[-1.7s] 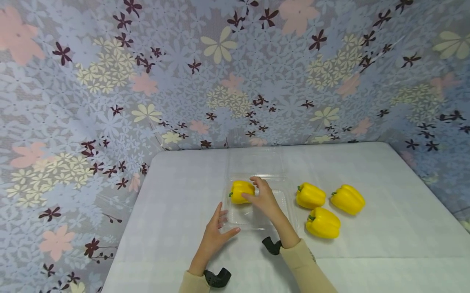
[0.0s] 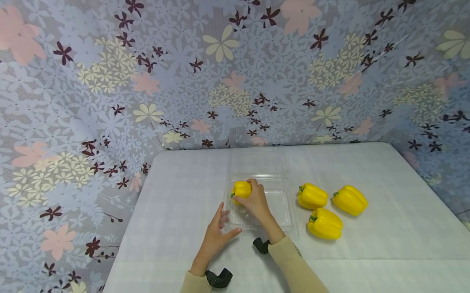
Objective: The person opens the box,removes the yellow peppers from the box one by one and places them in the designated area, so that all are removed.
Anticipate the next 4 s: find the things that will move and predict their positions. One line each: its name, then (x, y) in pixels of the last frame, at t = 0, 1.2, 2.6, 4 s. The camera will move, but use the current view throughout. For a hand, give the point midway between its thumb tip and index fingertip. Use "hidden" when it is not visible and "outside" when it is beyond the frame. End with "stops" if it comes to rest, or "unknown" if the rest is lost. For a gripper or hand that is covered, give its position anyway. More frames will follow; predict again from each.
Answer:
yellow bell pepper: (242, 192) (266, 186) (345, 202) (364, 229)
right hand: (246, 189) (271, 183) (350, 197) (374, 222)

